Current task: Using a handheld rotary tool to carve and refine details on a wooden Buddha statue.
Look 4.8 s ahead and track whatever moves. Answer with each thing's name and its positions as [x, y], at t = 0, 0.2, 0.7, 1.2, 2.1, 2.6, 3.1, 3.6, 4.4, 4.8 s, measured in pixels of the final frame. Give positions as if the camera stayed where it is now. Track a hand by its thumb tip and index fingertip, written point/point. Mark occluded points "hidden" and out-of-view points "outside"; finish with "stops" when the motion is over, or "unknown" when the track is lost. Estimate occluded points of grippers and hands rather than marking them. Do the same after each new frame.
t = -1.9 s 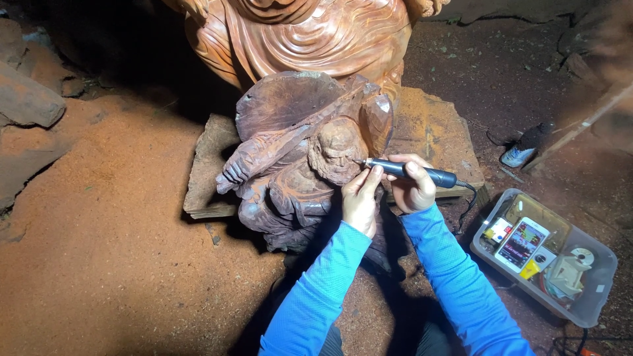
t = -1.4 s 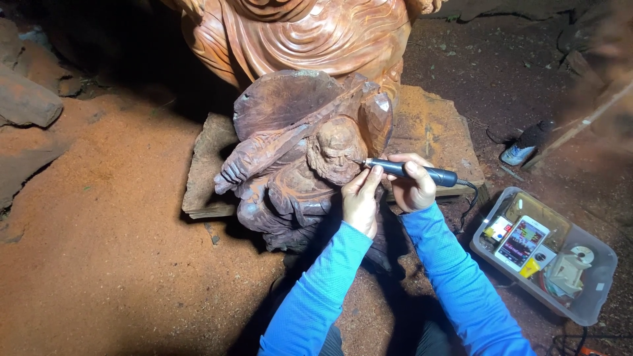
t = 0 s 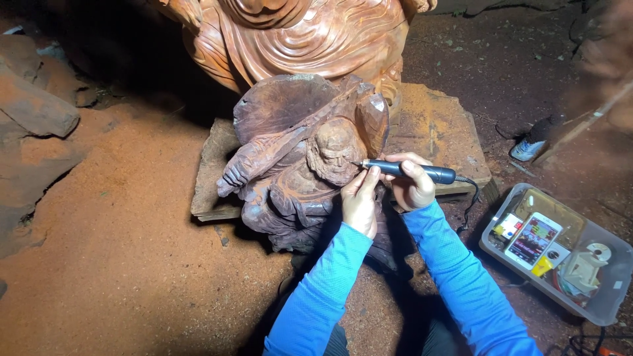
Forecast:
black corded rotary carving tool: [408, 170] [410, 171] [411, 169] [416, 168] [407, 163] [403, 175] [405, 169] [406, 168] [405, 168] [398, 221]
left hand: [379, 164]/[385, 170] [383, 163]/[386, 167] [382, 164]/[388, 170] [389, 163]/[394, 170] [382, 157]/[382, 158] [370, 170]/[378, 177] [380, 160]/[386, 170] [380, 160]/[385, 171] [380, 158]/[385, 169] [377, 178]/[389, 177]
right hand: [404, 165]/[388, 156] [405, 165]/[389, 156] [405, 163]/[388, 153] [408, 162]/[391, 152] [410, 157]/[392, 149] [398, 172]/[383, 163] [404, 163]/[389, 154] [405, 162]/[390, 154] [402, 163]/[389, 154] [377, 216]/[377, 192]

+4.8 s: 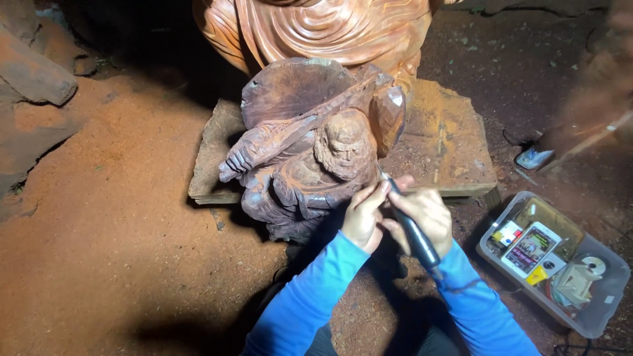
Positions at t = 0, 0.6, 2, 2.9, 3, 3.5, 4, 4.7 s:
black corded rotary carving tool: [410, 223] [396, 200] [395, 201] [396, 202] [396, 201] [398, 202] [396, 202] [399, 197]
left hand: [391, 177]/[403, 177] [378, 175]/[385, 170] [379, 176]/[386, 172] [380, 177]/[388, 174] [380, 177]/[388, 174] [383, 178]/[390, 174] [380, 177]/[388, 173] [384, 171]/[389, 166]
right hand: [390, 217]/[391, 193] [391, 210]/[386, 183] [395, 209]/[387, 184] [397, 210]/[390, 184] [395, 210]/[389, 183] [397, 210]/[390, 184] [394, 209]/[387, 183] [397, 207]/[391, 179]

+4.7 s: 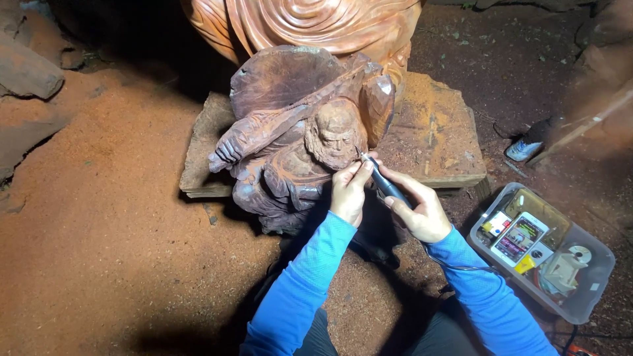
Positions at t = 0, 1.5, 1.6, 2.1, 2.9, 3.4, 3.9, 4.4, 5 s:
black corded rotary carving tool: [389, 188] [395, 178] stops
left hand: [374, 163]/[380, 158] [380, 152]/[387, 151] [379, 153]/[387, 152] [377, 149]/[384, 149] [377, 150]/[381, 150] [376, 148]/[382, 146] [380, 145]/[388, 147] stops
right hand: [386, 197]/[381, 171] [396, 190]/[387, 163] stops

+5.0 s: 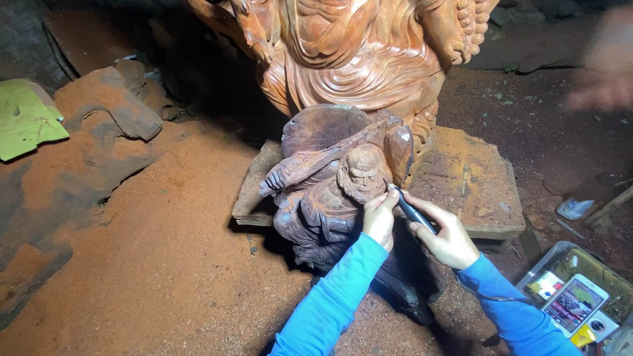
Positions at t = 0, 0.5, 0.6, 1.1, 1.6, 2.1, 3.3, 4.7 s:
right hand: [414, 224]/[406, 197] [417, 227]/[408, 199] [416, 228]/[407, 199] [413, 230]/[405, 201] [412, 229]/[405, 202] [412, 230]/[405, 203] [400, 224]/[403, 197] [401, 225]/[403, 199]

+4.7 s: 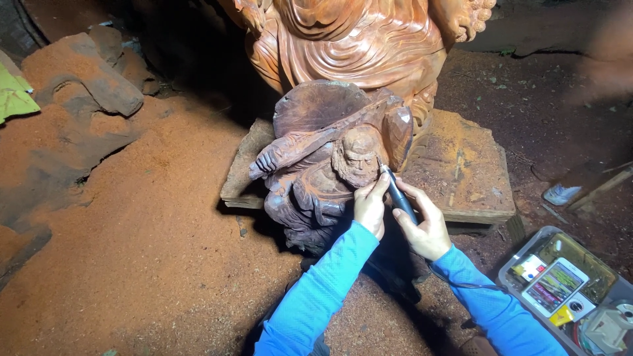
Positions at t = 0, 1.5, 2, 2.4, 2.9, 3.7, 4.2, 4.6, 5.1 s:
black corded rotary carving tool: [401, 199] [401, 202] [400, 203] [404, 217] [403, 210] stops
left hand: [392, 170]/[397, 178] [390, 177]/[397, 175] [390, 176]/[397, 175] [398, 196]/[402, 198] [394, 188]/[399, 194] [394, 187]/[399, 191] [396, 188]/[400, 190] [394, 190]/[398, 184] [394, 190]/[396, 182]
right hand: [395, 210]/[398, 183] [395, 215]/[397, 187] [395, 213]/[396, 187] [400, 226]/[404, 201] [399, 218]/[396, 192] stops

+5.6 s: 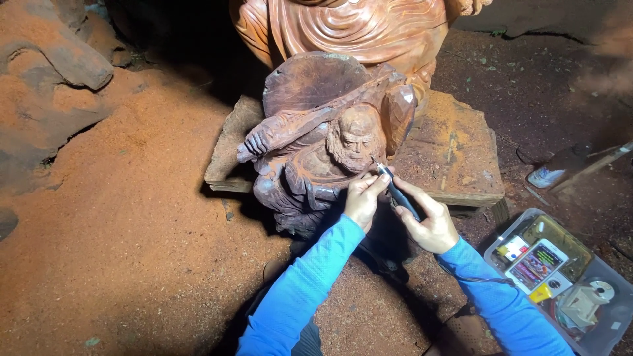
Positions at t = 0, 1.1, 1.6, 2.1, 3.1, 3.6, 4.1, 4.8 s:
left hand: [392, 176]/[395, 170] [393, 172]/[397, 175] [395, 172]/[399, 178] [393, 170]/[397, 176] [393, 166]/[399, 171] [394, 166]/[398, 171] [395, 180]/[398, 184] [383, 179]/[388, 185]
right hand: [398, 207]/[393, 180] [398, 206]/[396, 178] [401, 205]/[401, 177] [400, 203]/[399, 174] [399, 198]/[400, 170] [400, 199]/[401, 170] [398, 212]/[398, 185] [393, 212]/[392, 182]

